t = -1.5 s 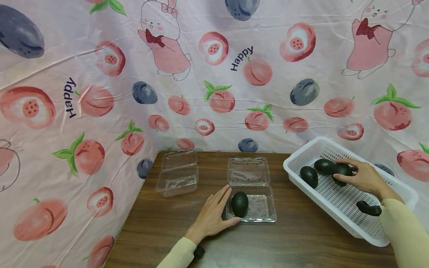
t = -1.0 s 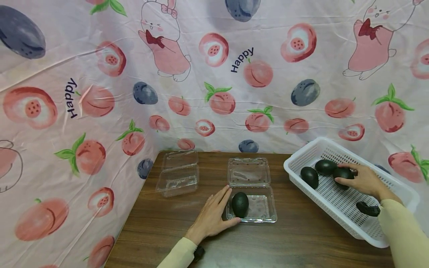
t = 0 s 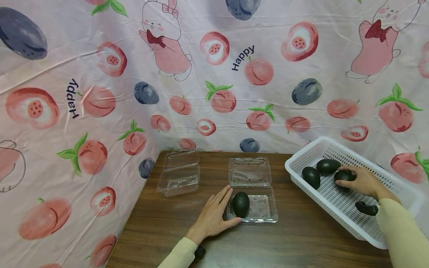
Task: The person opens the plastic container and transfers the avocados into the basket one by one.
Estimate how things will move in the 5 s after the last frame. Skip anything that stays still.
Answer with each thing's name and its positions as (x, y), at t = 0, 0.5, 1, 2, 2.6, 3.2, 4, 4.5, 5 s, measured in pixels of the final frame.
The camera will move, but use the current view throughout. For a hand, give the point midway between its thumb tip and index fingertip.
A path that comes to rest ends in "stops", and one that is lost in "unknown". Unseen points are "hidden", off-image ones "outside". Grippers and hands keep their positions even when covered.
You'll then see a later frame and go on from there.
right hand: (329, 176) (329, 176) (328, 176) (329, 172) (325, 166) (306, 170) (275, 182) (260, 189) (249, 194)

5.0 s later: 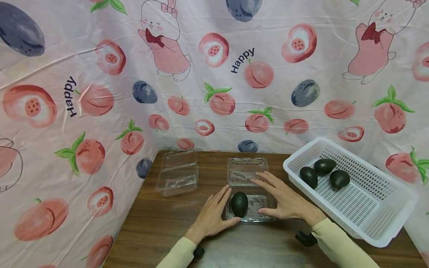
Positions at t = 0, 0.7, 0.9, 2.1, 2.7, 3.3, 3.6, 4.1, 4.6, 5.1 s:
right hand: (247, 195) (236, 200) (234, 201) (229, 205) (228, 205) (228, 205) (228, 205) (228, 205) (230, 204) (233, 201)

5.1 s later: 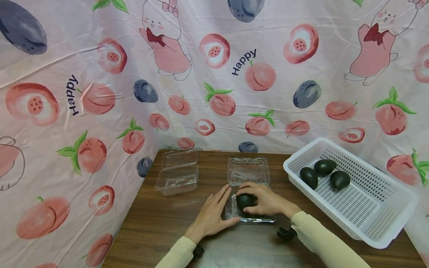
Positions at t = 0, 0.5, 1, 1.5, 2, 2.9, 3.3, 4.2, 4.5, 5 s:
dark green avocado: (246, 201) (248, 199) (250, 195) (253, 190) (262, 186) (287, 180) (296, 178) (312, 175) (318, 173) (326, 173)
right hand: (232, 201) (235, 198) (237, 195) (241, 190) (250, 187) (274, 181) (283, 178) (300, 175) (305, 174) (313, 173)

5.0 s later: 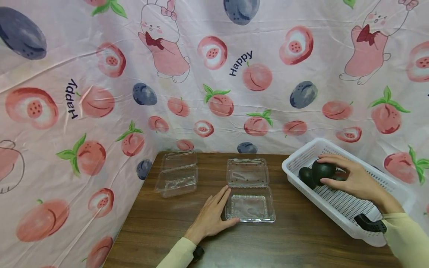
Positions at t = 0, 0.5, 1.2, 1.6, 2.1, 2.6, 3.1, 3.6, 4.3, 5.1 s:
dark green avocado: (324, 171) (328, 172) (329, 174) (329, 177) (329, 182) (327, 184) (327, 186) stops
right hand: (311, 172) (315, 171) (316, 173) (315, 176) (314, 180) (312, 182) (311, 185) stops

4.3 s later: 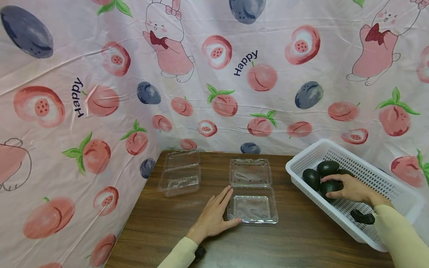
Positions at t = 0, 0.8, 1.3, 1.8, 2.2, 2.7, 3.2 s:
right hand: (314, 189) (315, 189) (314, 186) (316, 182) (319, 181) (322, 178) (314, 177)

